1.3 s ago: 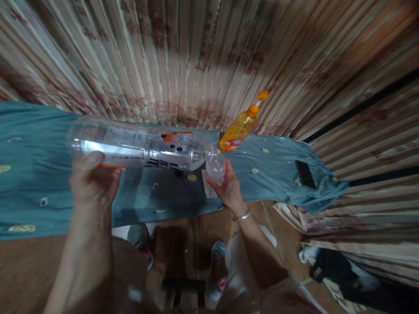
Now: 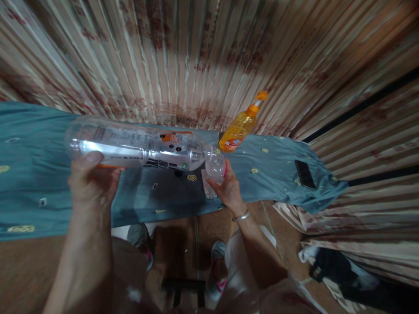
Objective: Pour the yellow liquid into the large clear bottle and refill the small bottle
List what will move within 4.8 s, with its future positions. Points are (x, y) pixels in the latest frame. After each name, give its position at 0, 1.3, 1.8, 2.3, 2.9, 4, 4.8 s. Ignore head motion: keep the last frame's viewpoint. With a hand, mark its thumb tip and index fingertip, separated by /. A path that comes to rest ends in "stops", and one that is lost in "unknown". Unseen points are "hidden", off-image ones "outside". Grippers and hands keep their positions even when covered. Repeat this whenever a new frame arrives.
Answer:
large clear plastic bottle with silver label: (137, 147) (136, 146) (136, 146) (135, 146) (137, 146) (152, 149) (150, 148)
left hand: (106, 154)/(93, 132) (107, 154)/(85, 126) (108, 153)/(89, 131) (105, 154)/(87, 128) (105, 153)/(89, 124) (117, 151)/(121, 133) (115, 151)/(117, 132)

